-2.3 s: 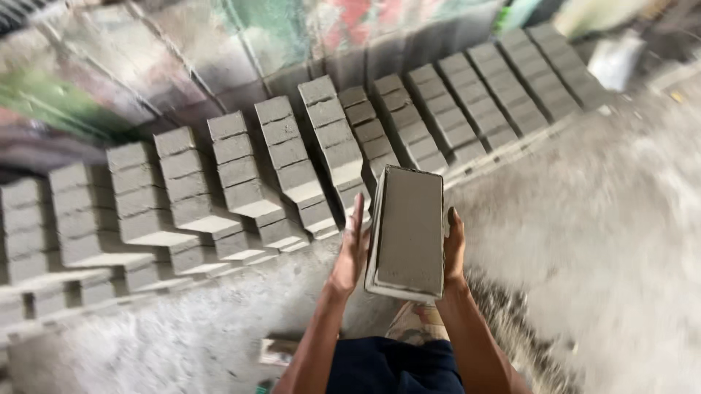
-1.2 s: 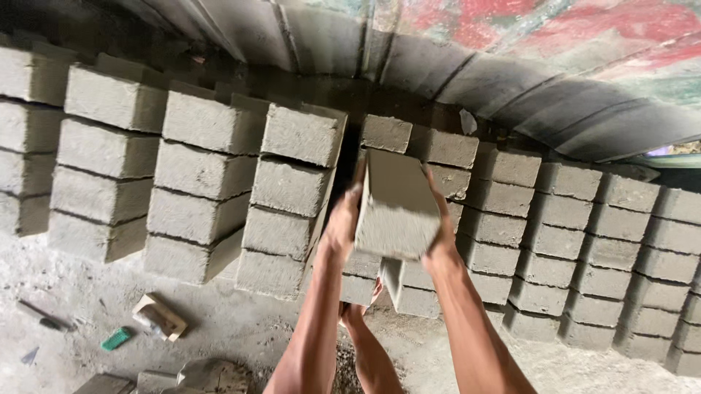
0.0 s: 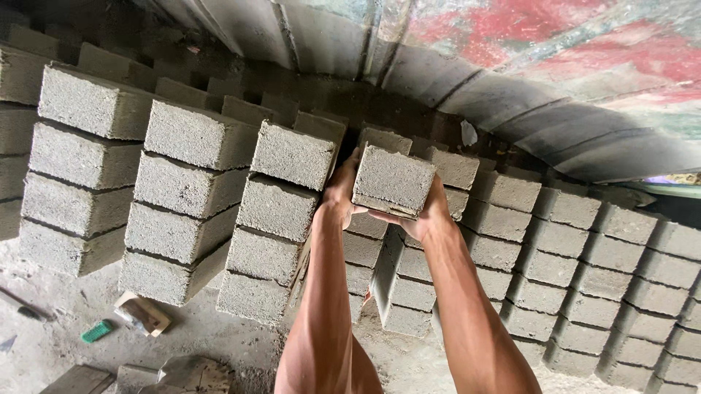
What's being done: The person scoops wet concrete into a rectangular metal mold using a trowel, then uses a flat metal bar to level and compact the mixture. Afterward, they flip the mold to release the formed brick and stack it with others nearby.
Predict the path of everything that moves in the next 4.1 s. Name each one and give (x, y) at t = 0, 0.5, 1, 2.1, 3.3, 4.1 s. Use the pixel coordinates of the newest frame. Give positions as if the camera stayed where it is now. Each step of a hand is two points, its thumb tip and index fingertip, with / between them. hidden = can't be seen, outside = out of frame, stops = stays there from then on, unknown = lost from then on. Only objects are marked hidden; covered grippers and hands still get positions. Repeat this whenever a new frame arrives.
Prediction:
black rectangular base plate: (384, 207) (385, 210) (387, 210) outside outside outside
left hand: (351, 158)/(353, 175) (354, 158)/(348, 169) (348, 166)/(349, 177) outside outside outside
right hand: (424, 166)/(397, 172) (424, 171)/(399, 175) (399, 186)/(399, 182) outside outside outside

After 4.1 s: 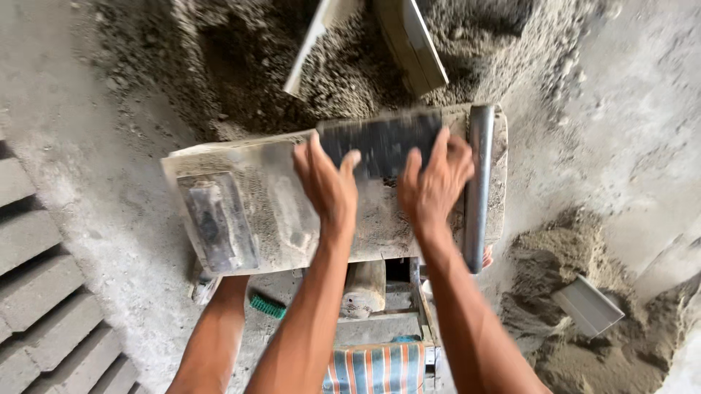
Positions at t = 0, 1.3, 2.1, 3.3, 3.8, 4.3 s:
black rectangular base plate: (380, 144) (364, 217) stops
rectangular metal mold with handles: (378, 304) (378, 304) (377, 319) hidden (371, 194) (371, 194)
flat metal scraper plate: (312, 44) (312, 44) (312, 44) outside outside (284, 46)
flat metal scraper plate: (414, 46) (414, 46) (414, 46) outside outside (411, 24)
left hand: (358, 164)/(316, 144) (320, 300)/(330, 285) (284, 308)/(286, 327) outside outside (277, 85)/(275, 81)
right hand: (417, 160)/(443, 137) (419, 302)/(404, 273) (458, 296)/(467, 314) outside outside (420, 37)/(427, 48)

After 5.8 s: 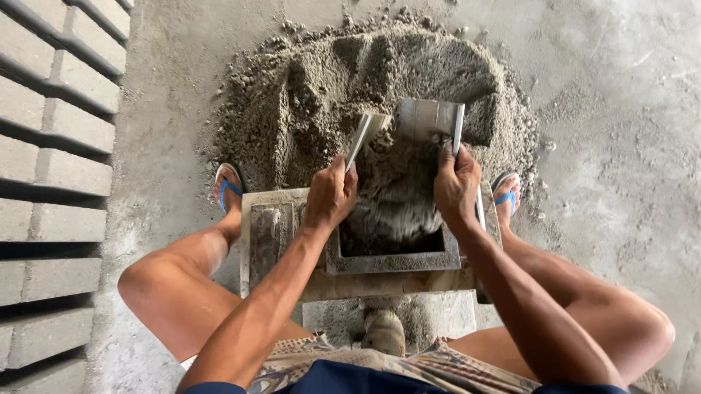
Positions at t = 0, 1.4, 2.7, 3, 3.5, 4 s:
flat metal scraper plate: (365, 140) (318, 165) (390, 187) (287, 227) (382, 126) (368, 148)
flat metal scraper plate: (430, 123) (370, 169) (403, 250) (501, 247) (419, 126) (429, 144)
left hand: (354, 173)/(352, 176) (317, 180)/(310, 173) (358, 212)/(380, 192) (281, 254)/(273, 234) (367, 146)/(365, 140) (363, 166)/(361, 171)
right hand: (451, 151)/(442, 170) (396, 169)/(388, 167) (447, 256)/(435, 246) (513, 268)/(513, 276) (432, 142)/(436, 129) (467, 169)/(465, 178)

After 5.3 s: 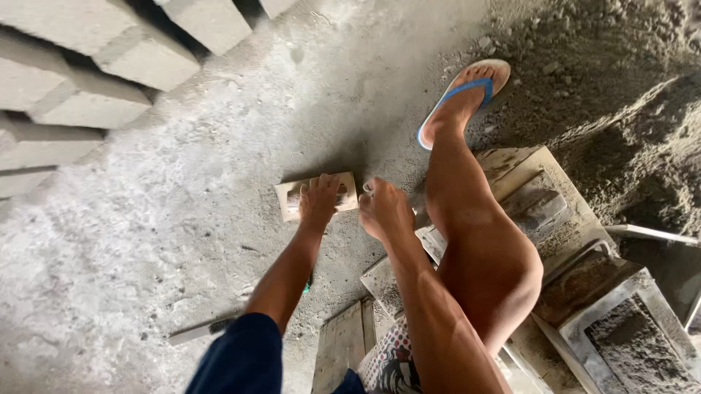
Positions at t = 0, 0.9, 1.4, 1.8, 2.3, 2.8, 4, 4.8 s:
wooden tamper block with handle: (317, 196) outside outside outside outside outside outside outside
left hand: (334, 213)/(335, 187) outside outside outside (595, 381)/(662, 334) (587, 371)/(655, 331) (587, 374)/(650, 331) (597, 387)/(655, 333)
right hand: (361, 206)/(366, 199) outside outside outside outside outside outside outside

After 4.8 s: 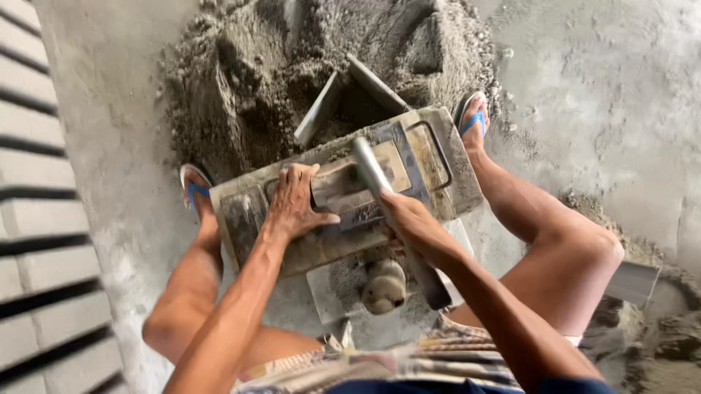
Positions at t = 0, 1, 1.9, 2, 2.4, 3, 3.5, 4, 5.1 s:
wooden tamper block with handle: (356, 181) (322, 160) (251, 327) stops
round steel bar: (400, 222) (431, 182) (431, 182) (431, 182) (416, 155) (441, 170) stops
wide steel finishing trowel: (632, 285) (632, 285) hidden hidden hidden hidden (646, 295) (538, 280) (677, 200)
left hand: (340, 230)/(315, 175) (324, 199)/(307, 167) (200, 308)/(186, 305) (168, 255)/(165, 246) (369, 180)/(367, 152) (532, 148)/(544, 123) (686, 273)/(667, 272) (651, 247)/(621, 248) (495, 153)/(497, 133)
right hand: (396, 192)/(392, 210) (351, 188)/(323, 157) (154, 340)/(127, 332) (175, 301)/(136, 279) (403, 178)/(406, 158) (616, 131)/(631, 111) (643, 321)/(636, 326) (525, 270)/(522, 280) (614, 223)/(630, 224)

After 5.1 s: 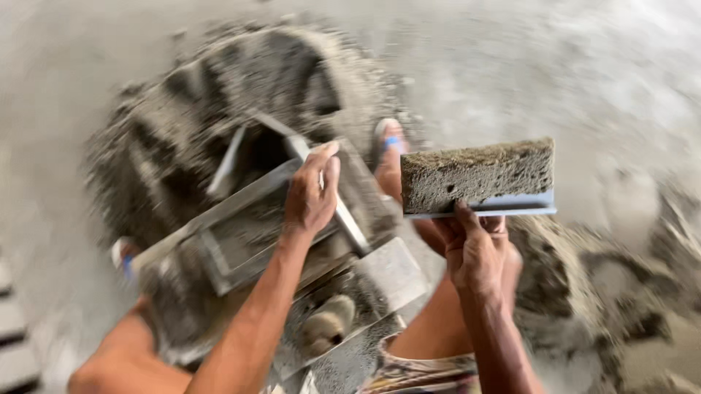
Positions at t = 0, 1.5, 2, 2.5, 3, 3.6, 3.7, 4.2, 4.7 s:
wide steel finishing trowel: (478, 181) (287, 210) (308, 166) (283, 183) (281, 201) (305, 207) (316, 202) (286, 184) (291, 204)
left hand: (336, 167)/(341, 150) (213, 232)/(208, 210) (216, 226)/(206, 203) (211, 236)/(215, 209) (148, 273)/(150, 241) (219, 235)/(211, 211) (221, 234)/(215, 209) (223, 235)/(212, 211) (192, 245)/(190, 216)
right hand: (462, 211)/(475, 210) (291, 212)/(312, 166) (313, 165)/(323, 151) (287, 190)/(296, 174) (282, 219)/(301, 212) (307, 215)/(330, 175) (318, 208)/(340, 168) (339, 180)/(348, 162) (298, 216)/(312, 195)

